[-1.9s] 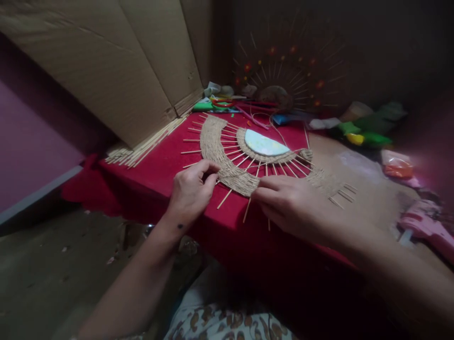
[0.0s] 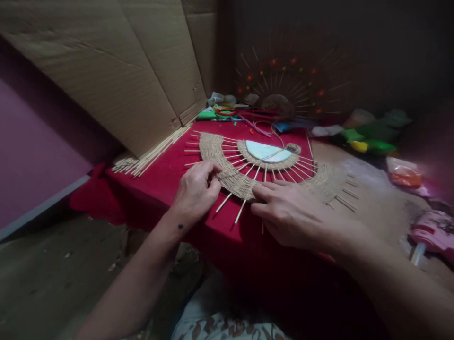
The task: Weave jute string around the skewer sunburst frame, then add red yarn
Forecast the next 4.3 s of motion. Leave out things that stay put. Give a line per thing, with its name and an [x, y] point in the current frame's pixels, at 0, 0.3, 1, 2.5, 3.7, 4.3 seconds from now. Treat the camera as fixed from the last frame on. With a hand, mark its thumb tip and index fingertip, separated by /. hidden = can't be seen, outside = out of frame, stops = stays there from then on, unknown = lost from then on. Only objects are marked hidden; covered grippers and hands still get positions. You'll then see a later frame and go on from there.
ball of jute string: [293, 149] [289, 143] [286, 142] [284, 141] [276, 138] [265, 135]
left hand: [215, 180]/[222, 174] [221, 188]/[230, 185] [224, 190]/[231, 190] [212, 178]/[217, 179] [211, 183]/[217, 183] [190, 199]/[195, 203]
right hand: [265, 213]/[263, 219] [287, 213]/[285, 220] [246, 214]/[245, 213] [253, 213]/[255, 217] [231, 203]/[233, 205] [230, 205]/[235, 208]

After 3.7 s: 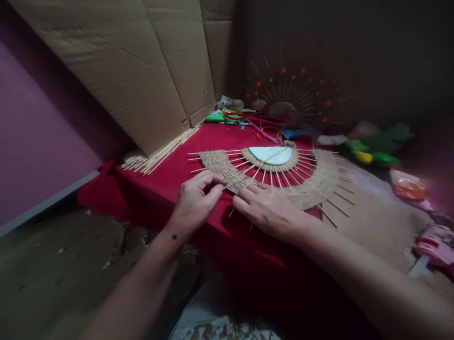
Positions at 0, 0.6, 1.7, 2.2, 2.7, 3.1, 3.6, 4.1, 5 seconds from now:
ball of jute string: [289, 144] [277, 141] [274, 138] [272, 138] [270, 139] [267, 139] [267, 139] [266, 138] [262, 140]
left hand: [221, 185]/[227, 185] [199, 200]/[204, 204] [219, 189]/[226, 188] [218, 187]/[224, 186] [207, 195]/[214, 196] [202, 203]/[208, 202] [199, 198]/[202, 202] [201, 174]/[203, 177] [202, 178]/[204, 179]
right hand: [239, 206]/[240, 208] [239, 208]/[243, 211] [263, 210]/[257, 214] [236, 202]/[233, 203] [230, 207]/[233, 208] [230, 206]/[234, 209] [231, 206]/[233, 209] [231, 209]/[234, 212] [212, 194]/[210, 194]

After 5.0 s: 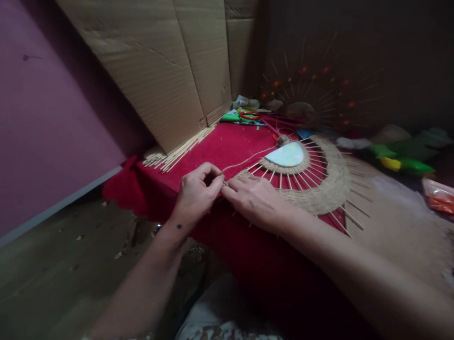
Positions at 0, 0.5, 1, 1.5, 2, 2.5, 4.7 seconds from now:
pink hot glue gun: outside outside outside outside outside outside [390, 207]
left hand: [220, 178]/[221, 179] [208, 193]/[210, 197] [222, 176]/[226, 176] [225, 188]/[229, 191] [223, 187]/[228, 186] [225, 186]/[227, 185] [226, 180]/[226, 182]
right hand: [229, 195]/[227, 194] [230, 196]/[230, 199] [232, 194]/[229, 195] [239, 183]/[238, 186] [243, 181]/[237, 185] [300, 170]/[291, 162] [368, 212]/[333, 213]

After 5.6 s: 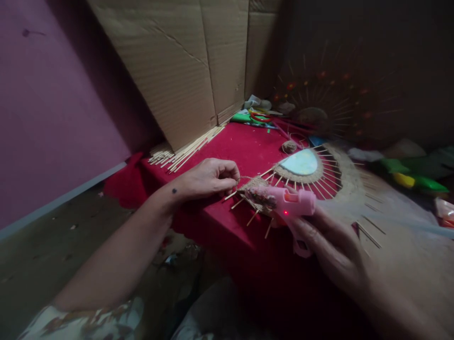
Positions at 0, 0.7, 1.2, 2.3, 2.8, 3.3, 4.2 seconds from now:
pink hot glue gun: [291, 206] [286, 207] [284, 208] hidden hidden hidden outside
left hand: [236, 186]/[237, 186] [229, 186]/[232, 188] [229, 186]/[232, 187] [230, 185]/[232, 187] [231, 184]/[234, 185] [233, 185]/[236, 186] [233, 199]/[236, 190]
right hand: [294, 219]/[278, 208] [289, 220]/[283, 226] [286, 222]/[277, 222] unknown

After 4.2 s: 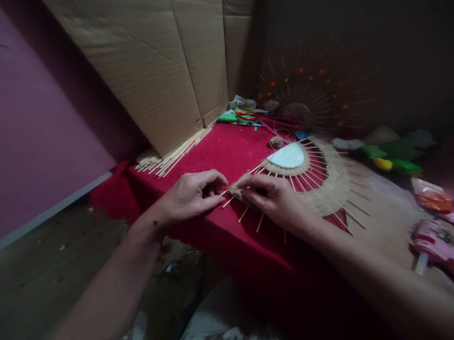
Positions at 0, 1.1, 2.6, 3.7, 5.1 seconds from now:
left hand: [224, 199]/[227, 189] [221, 194]/[226, 188] [222, 193]/[228, 192] [225, 188]/[224, 191] [225, 191]/[230, 192]
right hand: [241, 193]/[237, 195] [244, 202]/[233, 199] stops

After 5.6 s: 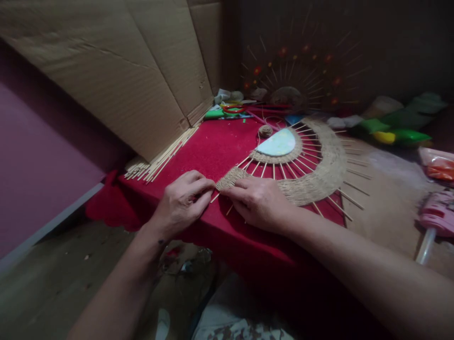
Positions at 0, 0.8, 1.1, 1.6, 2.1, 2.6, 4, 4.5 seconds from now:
left hand: [211, 190]/[216, 189] [212, 190]/[217, 189] [212, 189]/[217, 188] [211, 190]/[217, 189] [212, 189]/[217, 189] [209, 189]/[215, 188] [221, 128]/[221, 123] [236, 112]/[233, 107]
right hand: [231, 199]/[220, 194] [232, 198]/[222, 195] [236, 193]/[224, 182] [233, 194]/[232, 196] stops

